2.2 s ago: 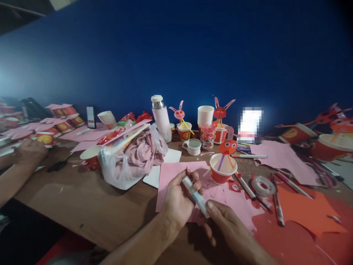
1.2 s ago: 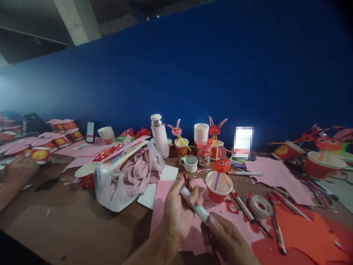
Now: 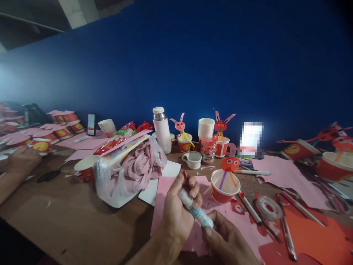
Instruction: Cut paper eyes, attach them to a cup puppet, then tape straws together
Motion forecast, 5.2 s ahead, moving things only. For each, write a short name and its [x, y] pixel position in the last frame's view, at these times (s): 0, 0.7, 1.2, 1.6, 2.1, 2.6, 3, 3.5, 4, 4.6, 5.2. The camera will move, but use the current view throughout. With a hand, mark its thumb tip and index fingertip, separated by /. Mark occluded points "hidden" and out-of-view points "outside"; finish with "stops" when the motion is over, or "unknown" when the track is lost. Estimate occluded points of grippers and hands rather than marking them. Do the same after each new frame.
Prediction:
small red paper cutout: [184, 174] [184, 176] [183, 175] [185, 177] [185, 177] [185, 177] [185, 178] [194, 180] [191, 180] stops
left hand: [185, 174]/[185, 179] [185, 175]/[185, 181] [184, 175]/[183, 181] [184, 176]/[185, 182] [185, 177]/[187, 183] [186, 178]/[186, 182] [186, 178]/[189, 182] [193, 180]/[198, 186] [190, 180]/[193, 186] stops
right hand: [208, 221]/[205, 236] [206, 221]/[202, 237] [208, 212]/[204, 244] [208, 210]/[200, 245] [206, 214]/[204, 249] [208, 212]/[204, 246] [205, 221]/[210, 235] [208, 221]/[209, 231] [212, 212]/[210, 245] [209, 219]/[210, 234] [213, 212]/[210, 240]

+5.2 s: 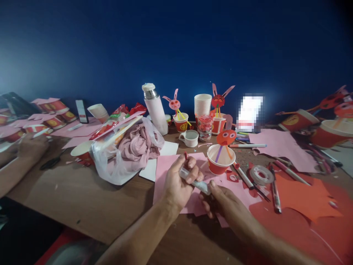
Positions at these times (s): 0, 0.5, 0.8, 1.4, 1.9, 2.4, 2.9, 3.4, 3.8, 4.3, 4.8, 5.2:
glue stick: [195, 181] [195, 182] [195, 182] [195, 183] [194, 181] [171, 166] [168, 175] stops
small red paper cutout: [186, 156] [187, 157] [186, 155] [187, 156] [188, 156] [173, 147] [175, 152] [168, 148] [205, 168] [202, 168] stops
left hand: [186, 156]/[189, 161] [187, 156]/[189, 162] [186, 156]/[188, 160] [185, 155]/[188, 159] [187, 155]/[189, 160] [176, 145]/[171, 150] [175, 152]/[172, 154] [166, 150]/[165, 152] [203, 168]/[203, 172] [200, 171]/[200, 172] [199, 170]/[200, 169] [200, 169]/[199, 168]
right hand: [208, 181]/[206, 203] [207, 181]/[203, 203] [204, 193]/[207, 200] [204, 194]/[208, 203] [204, 190]/[205, 203] [209, 194]/[203, 195] [210, 203]/[203, 208] [210, 204]/[206, 210] [235, 192]/[229, 198] [247, 171]/[239, 173] [228, 172]/[237, 142] [220, 168]/[227, 138]

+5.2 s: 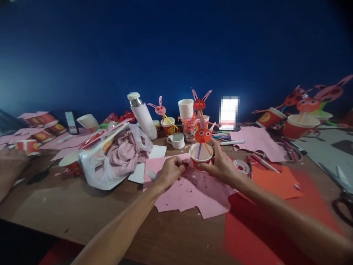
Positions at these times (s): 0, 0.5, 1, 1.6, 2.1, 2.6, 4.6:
cup puppet with orange-red face: [201, 155] [201, 156] [201, 156] [201, 156] [201, 156] [204, 150] [348, 136]
left hand: [184, 167]/[183, 167] [185, 166]/[184, 165] [186, 165]/[186, 163] [186, 165]/[188, 164] [187, 165]/[188, 163] [181, 163]/[183, 157] [195, 176]/[196, 177]
right hand: [199, 164]/[205, 137] [199, 164]/[205, 140] [199, 164]/[203, 141] [199, 163]/[203, 142] [200, 162]/[203, 143] [203, 157]/[208, 138] [337, 136]/outside

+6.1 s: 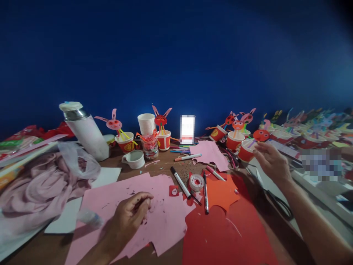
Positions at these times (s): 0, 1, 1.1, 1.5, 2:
smaller pink paper sheet: [208, 153] [208, 153] [208, 153] [201, 154] [201, 155]
left hand: [150, 201]/[153, 201] [153, 209]/[160, 209] stops

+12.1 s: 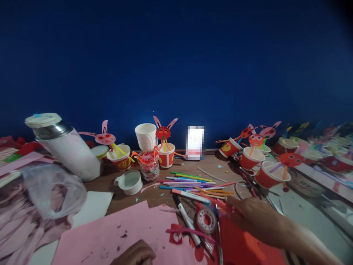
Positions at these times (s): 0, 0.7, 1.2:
right hand: [232, 205]/[231, 206] [202, 156]/[201, 151] [201, 155]/[200, 152]

